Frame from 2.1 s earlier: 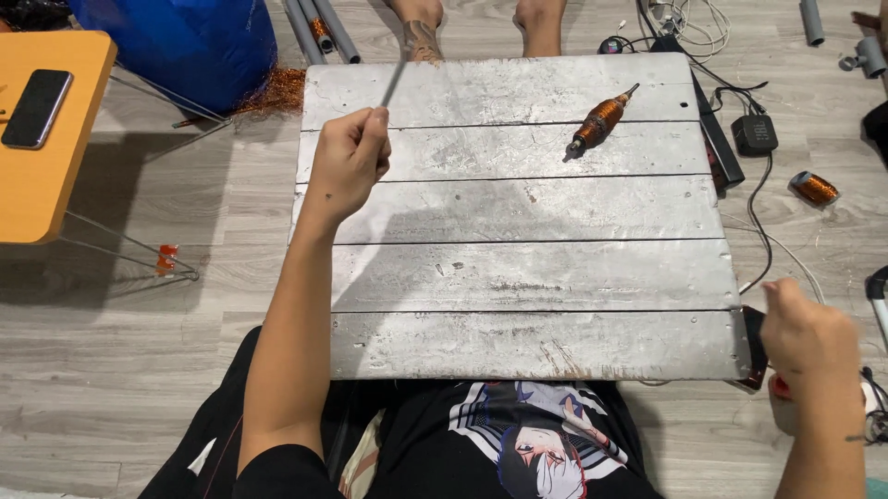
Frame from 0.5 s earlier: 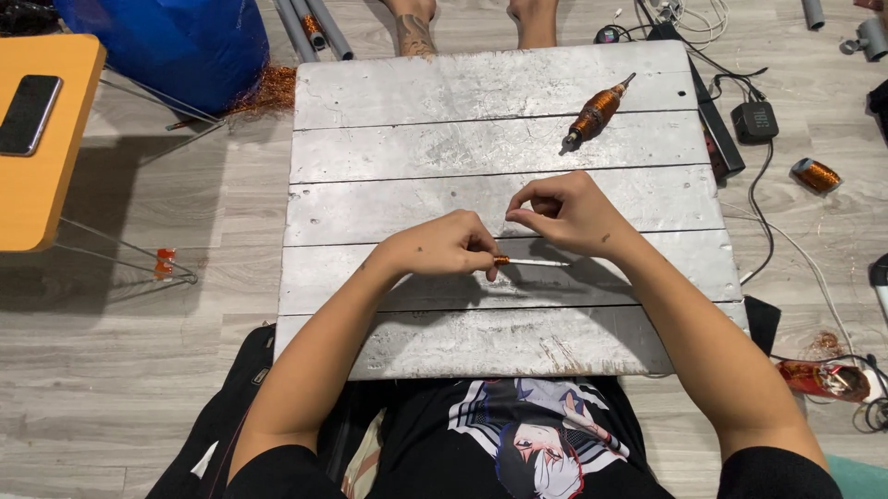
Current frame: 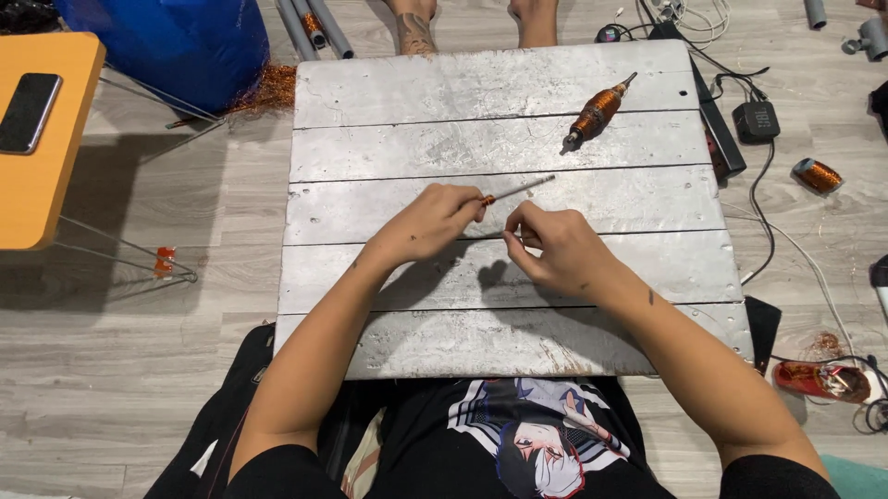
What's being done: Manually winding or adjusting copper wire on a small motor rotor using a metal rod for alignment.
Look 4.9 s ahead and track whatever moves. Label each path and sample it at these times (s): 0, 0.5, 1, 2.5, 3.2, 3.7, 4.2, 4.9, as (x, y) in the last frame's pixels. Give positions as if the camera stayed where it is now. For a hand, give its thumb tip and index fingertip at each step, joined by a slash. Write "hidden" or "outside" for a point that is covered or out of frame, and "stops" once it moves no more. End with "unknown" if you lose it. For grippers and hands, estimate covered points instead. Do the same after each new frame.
thin metal rod with small copper coil: (487, 201) (494, 223) (495, 217) (481, 194) (496, 250) (486, 205) (484, 204) (489, 223)
left hand: (473, 204)/(480, 224) (478, 226)/(474, 252) (483, 224)/(479, 250) (465, 200)/(469, 228) (482, 250)/(476, 275) (472, 209)/(471, 239) (471, 206)/(475, 234) (478, 227)/(479, 252)
right hand: (509, 234)/(514, 233) (506, 220)/(508, 217) (512, 223)/(512, 220) (502, 233)/(503, 229) (511, 213)/(513, 213) (505, 232)/(505, 229) stops

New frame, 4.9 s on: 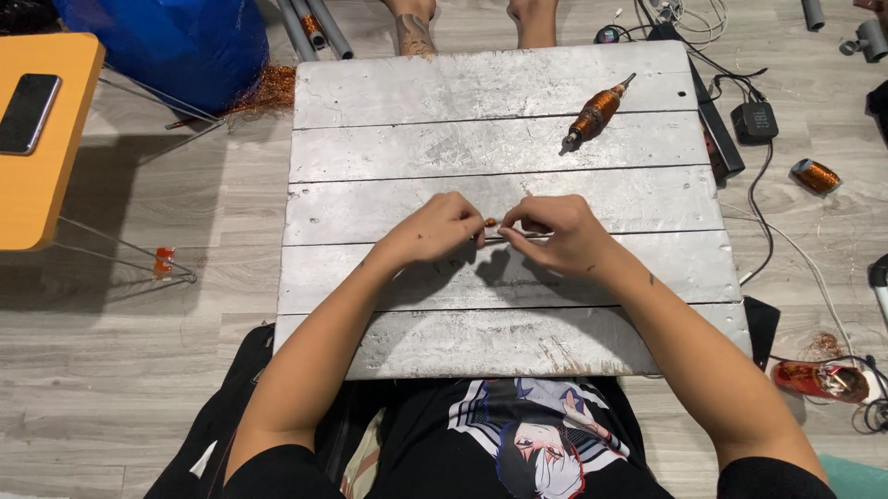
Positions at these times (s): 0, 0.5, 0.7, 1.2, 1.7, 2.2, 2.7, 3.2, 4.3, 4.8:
thin metal rod with small copper coil: (490, 222) (493, 228) (497, 253) (488, 206) (495, 227) (498, 235) (491, 211) (499, 206) (497, 197) (509, 249)
left hand: (479, 226)/(480, 251) (480, 230)/(479, 255) (490, 252)/(482, 279) (478, 209)/(474, 234) (483, 233)/(478, 257) (484, 235)/(482, 262) (479, 218)/(477, 242) (492, 208)/(486, 237) (499, 196)/(487, 226) (510, 249)/(490, 273)

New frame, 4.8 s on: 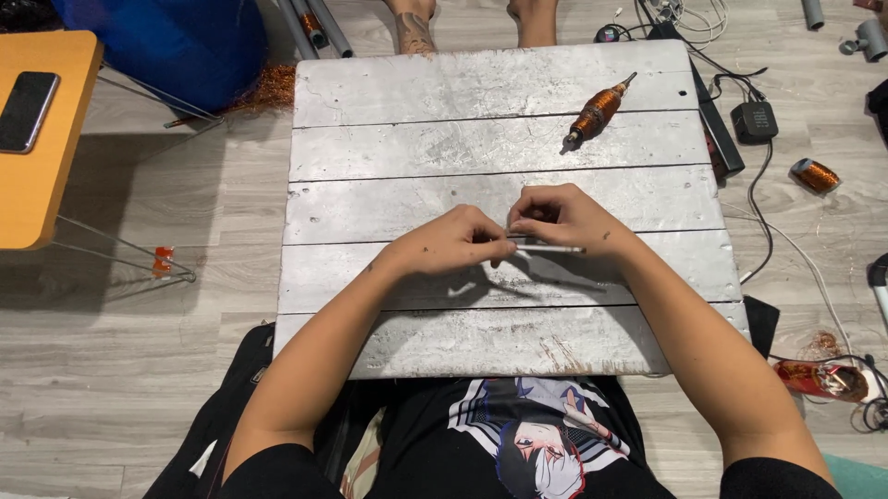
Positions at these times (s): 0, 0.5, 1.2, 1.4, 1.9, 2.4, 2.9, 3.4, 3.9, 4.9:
thin metal rod with small copper coil: (509, 247) (498, 222) (499, 204) (499, 205) (499, 204) (496, 206) (497, 215) stops
left hand: (510, 247)/(490, 271) (495, 227)/(486, 239) (496, 205)/(489, 230) (496, 208)/(488, 231) (495, 209)/(488, 232) (492, 212)/(487, 233) (494, 219)/(489, 237) (492, 219)/(495, 229) (495, 223)/(495, 225) (496, 220)/(490, 219)
right hand: (514, 228)/(515, 229) (512, 230)/(514, 230) (515, 224)/(514, 219) (516, 224)/(513, 219) (514, 226)/(516, 220) (517, 217)/(519, 201) (528, 210)/(527, 200) (527, 211)/(527, 207) stops

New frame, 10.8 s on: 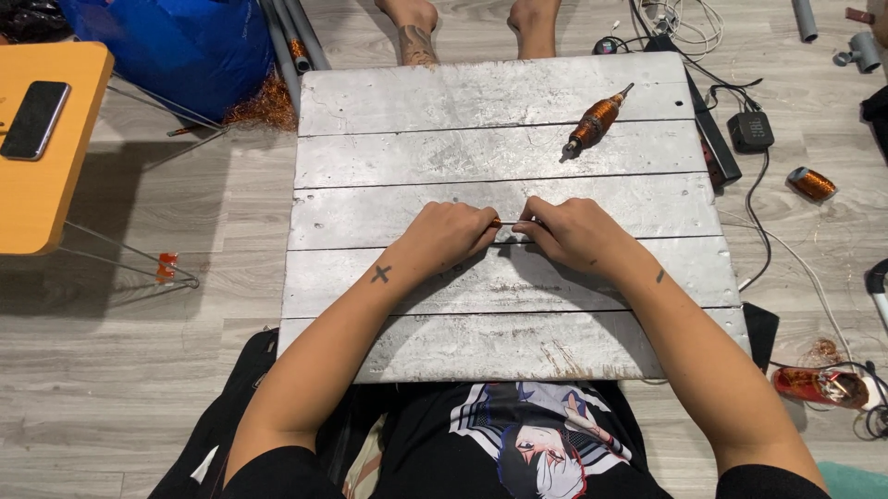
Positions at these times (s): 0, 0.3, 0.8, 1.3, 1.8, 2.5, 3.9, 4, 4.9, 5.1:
thin metal rod with small copper coil: (497, 223) (497, 223) (496, 223) (496, 222) (497, 219) (495, 220) (481, 241) stops
left hand: (490, 230)/(484, 225) (491, 230)/(485, 225) (492, 232)/(483, 227) (492, 230)/(483, 227) (490, 227)/(485, 223) (489, 229)/(491, 216) (525, 281)/(573, 216) (525, 275)/(571, 212) (489, 247)/(519, 200) (484, 214)/(507, 182)
right hand: (521, 225)/(532, 223) (521, 225)/(531, 221) (520, 227)/(530, 223) (521, 227)/(531, 223) (522, 223)/(530, 223) (523, 223)/(529, 229) (530, 250)/(527, 230) (524, 252)/(531, 233) (579, 236)/(574, 224) (627, 204)/(622, 182)

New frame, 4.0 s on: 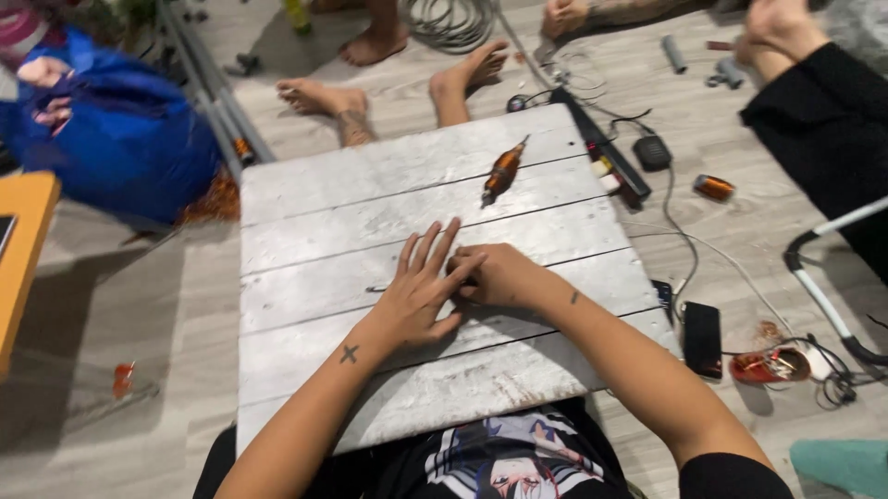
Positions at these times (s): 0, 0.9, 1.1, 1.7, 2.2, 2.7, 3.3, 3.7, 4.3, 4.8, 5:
left hand: (460, 315)/(484, 252) (423, 295)/(443, 249) (414, 266)/(429, 235) (458, 202)/(465, 167) (493, 327)/(507, 296) (519, 396)/(551, 363) (515, 395)/(549, 365) (519, 394)/(546, 367) (467, 200)/(472, 180) (448, 228)/(437, 232) (442, 234)/(433, 240)
right hand: (458, 294)/(463, 276) (499, 271)/(496, 261) (535, 237)/(529, 218) (546, 181)/(502, 134) (529, 483)/(477, 483) (514, 469)/(470, 457) (515, 473)/(465, 461) (509, 488)/(467, 465) (527, 191)/(491, 163) (502, 180)/(481, 162) (509, 180)/(490, 159)

